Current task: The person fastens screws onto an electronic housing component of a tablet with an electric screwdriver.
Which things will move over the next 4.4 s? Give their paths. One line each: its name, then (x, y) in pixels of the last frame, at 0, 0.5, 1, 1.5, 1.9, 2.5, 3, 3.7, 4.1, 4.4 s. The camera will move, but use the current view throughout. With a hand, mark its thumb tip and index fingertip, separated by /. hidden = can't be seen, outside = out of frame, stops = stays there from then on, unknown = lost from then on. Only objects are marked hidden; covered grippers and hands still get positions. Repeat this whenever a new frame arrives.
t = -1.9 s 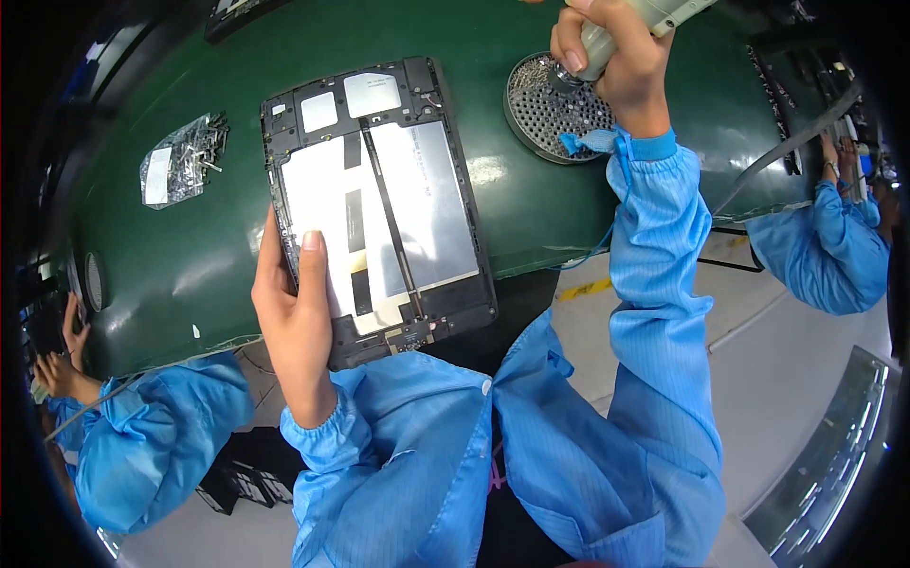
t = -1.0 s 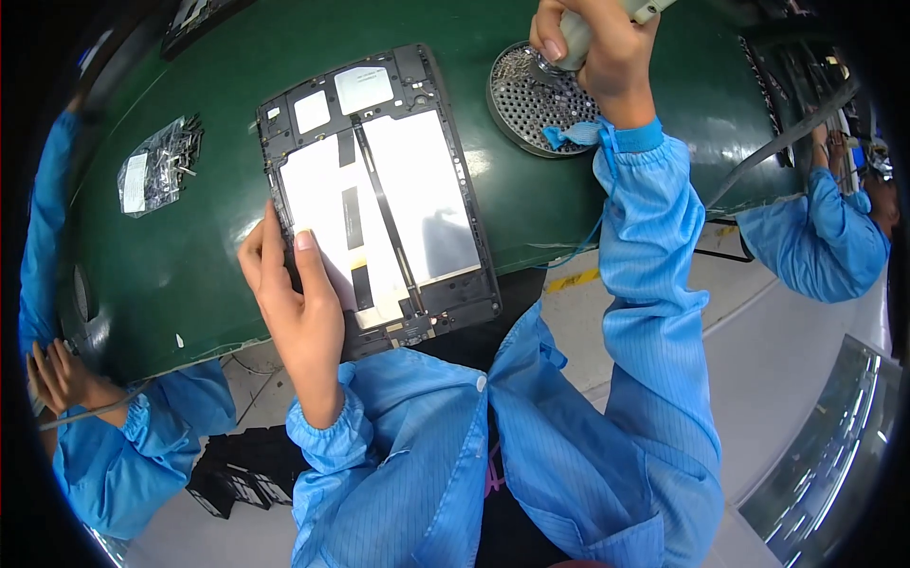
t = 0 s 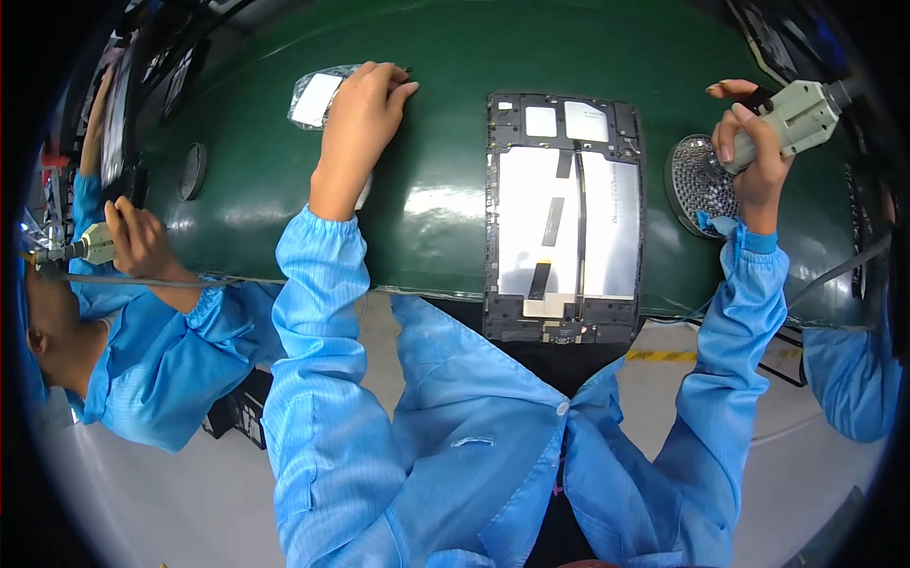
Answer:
pale green electric screwdriver: (782, 125) (777, 127) (789, 117) (750, 79) (668, 17) outside outside (539, 49) (519, 60) (498, 65)
small metal bracket: hidden (356, 42) (419, 63) (469, 35) (436, 65) (468, 71) (495, 83) (505, 87) stops
left hand: (413, 80)/(402, 77) (347, 38)/(362, 35) (413, 49)/(429, 44) (466, 41)/(473, 26) (439, 38)/(454, 52) (445, 47)/(496, 55) (490, 77)/(494, 77) (503, 85)/(506, 84) (504, 91)/(502, 87) (487, 83)/(494, 77)
right hand: (743, 107)/(722, 78) (743, 99)/(728, 77) (745, 99)/(720, 73) (698, 66)/(670, 38) (607, 6)/outside outside outside outside outside outside

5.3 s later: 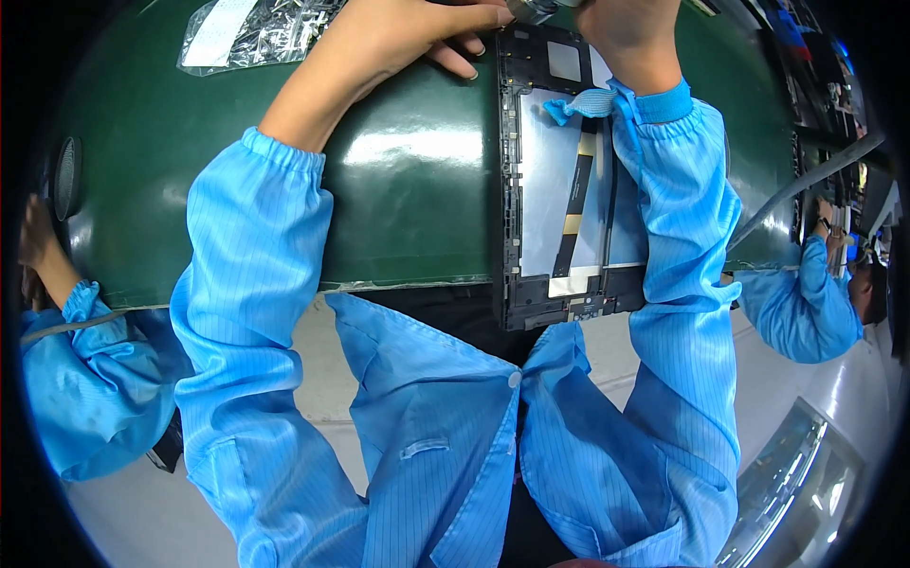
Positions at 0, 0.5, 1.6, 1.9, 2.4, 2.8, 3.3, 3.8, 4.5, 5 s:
pale green electric screwdriver: (543, 7) (581, 4) (667, 39) (715, 50) (697, 43) (695, 41) (749, 63) (712, 34) outside outside
small metal bracket: (506, 26) (517, 22) (568, 41) (571, 41) (568, 42) (571, 44) (573, 43) (548, 33) (522, 25) hidden
left hand: (511, 10)/(507, 18) (520, 7)/(513, 14) (546, 53)/(553, 33) (557, 51)/(565, 31) (556, 54)/(561, 35) (561, 59)/(572, 37) (568, 62)/(572, 37) outside (517, 14)/(513, 20) (519, 9)/(513, 19)

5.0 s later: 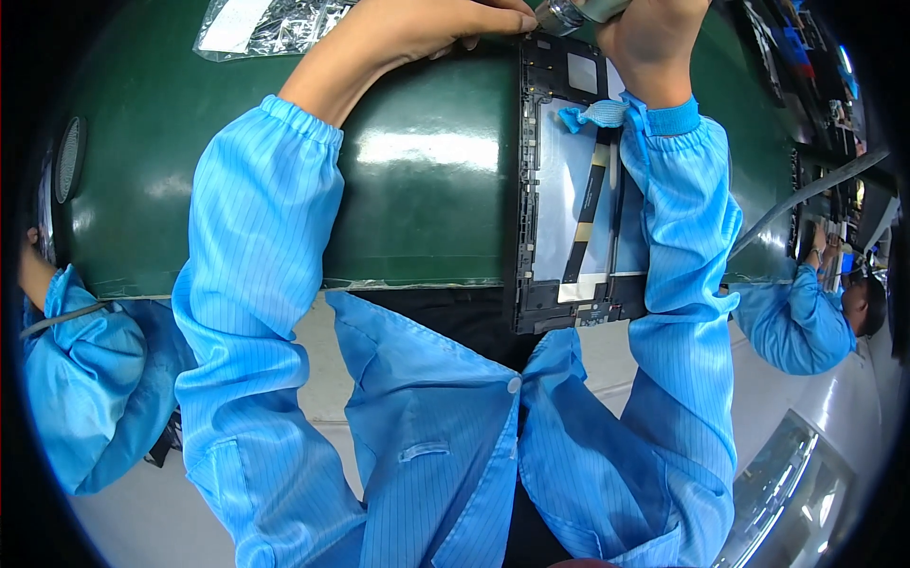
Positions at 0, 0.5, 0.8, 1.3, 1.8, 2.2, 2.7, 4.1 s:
pale green electric screwdriver: (590, 9) (610, 2) outside outside outside outside (836, 99) (801, 119)
open tablet with black housing: (586, 185) (586, 185) (586, 185) (586, 185) (586, 185) (586, 185) (600, 211) hidden
left hand: (529, 21)/(522, 30) (531, 19)/(521, 27) (531, 19)/(522, 30) (531, 17)/(525, 27) (528, 11)/(522, 19) (483, 302)/(493, 304) (499, 278)/(519, 270) outside
right hand: outside outside outside outside outside outside (807, 46)/(791, 24) (778, 91)/(780, 78)

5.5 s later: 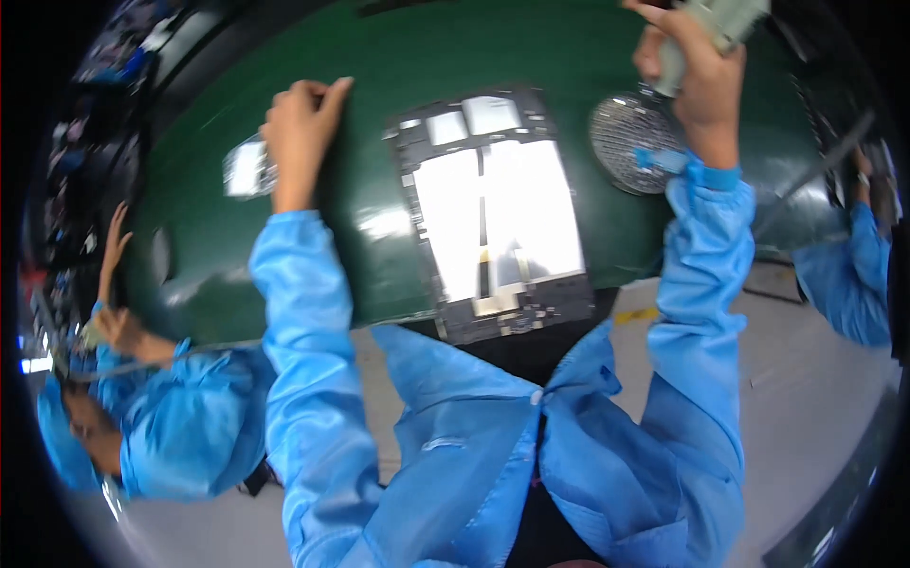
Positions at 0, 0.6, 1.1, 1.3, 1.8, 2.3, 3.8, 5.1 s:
pale green electric screwdriver: (708, 31) (718, 98) (713, 96) (702, 104) (682, 109) (694, 103) (721, 96) (570, 44)
small metal bracket: hidden (343, 92) (341, 74) (341, 65) (337, 63) hidden (381, 83) (413, 94)
left hand: (335, 88)/(315, 102) (336, 89)/(317, 92) (324, 78)/(320, 67) (328, 77)/(324, 63) (326, 79)/(319, 61) (338, 80)/(331, 65) (363, 102)/(367, 91) (382, 110)/(388, 102)
right hand: (651, 8)/outside (671, 81)/(630, 64) (661, 73)/(635, 59) (660, 77)/(632, 59) (655, 73)/(630, 59) (651, 75)/(625, 53) (670, 80)/(644, 57) outside

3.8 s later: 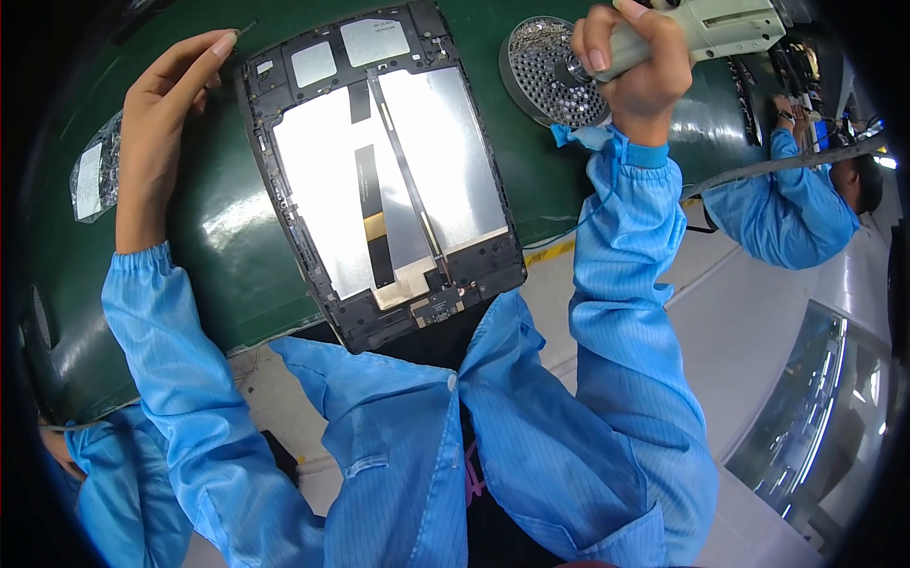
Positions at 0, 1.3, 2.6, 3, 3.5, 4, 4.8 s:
pale green electric screwdriver: (690, 31) outside (241, 38) (243, 39) (233, 39) (218, 42) outside
open tablet with black housing: (387, 177) (387, 177) (387, 177) (387, 177) (387, 177) (387, 177) (383, 205)
small metal bracket: (245, 28) (276, 37) hidden hidden hidden hidden hidden
left hand: (219, 52)/(226, 40) (241, 56)/(251, 49) (251, 57)/(259, 56) (252, 56)/(258, 57) (248, 50)/(255, 56) (241, 56)/(244, 63) (367, 327)/(385, 296)
right hand: (629, 6)/outside outside unknown

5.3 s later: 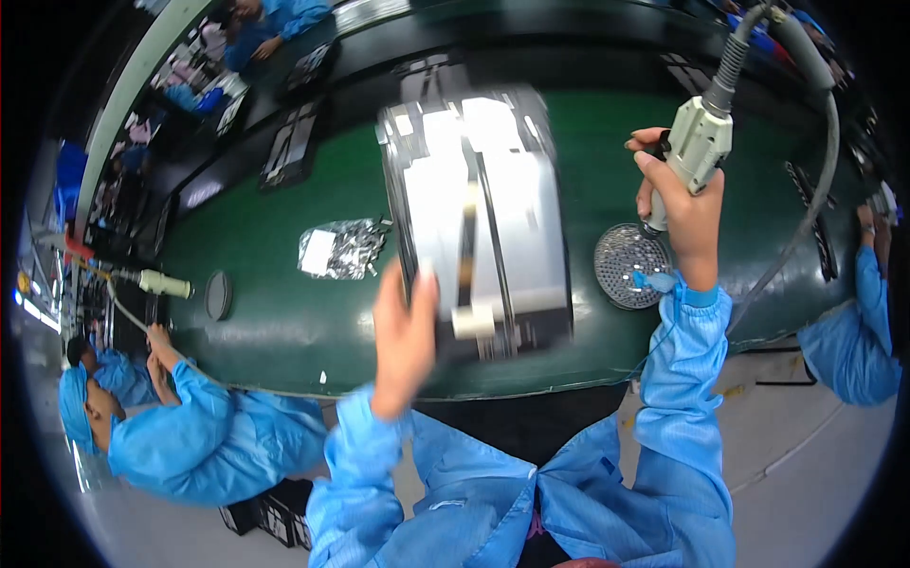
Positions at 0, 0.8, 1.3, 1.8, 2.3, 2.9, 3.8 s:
pale green electric screwdriver: (692, 156) (669, 150) (666, 164) (679, 142) (674, 147) (680, 199) (673, 216)
open tablet with black housing: (476, 224) (502, 93) (502, 93) (502, 93) hidden hidden hidden
open tablet with black housing: (431, 77) (396, 103) (412, 96) (450, 259) (516, 331) stops
left hand: (433, 277)/(429, 260) (394, 93)/(352, 97) (389, 86)/(380, 88) (402, 264)/(368, 228) (418, 265)/(396, 252) (367, 185)/(359, 182) (403, 192)/(402, 177)
right hand: (642, 155)/(637, 139) (636, 154)/(637, 136) (625, 164)/(625, 146) (638, 143)/(629, 129) (639, 140)/(633, 127) (652, 178)/(640, 169) (651, 192)/(640, 181)

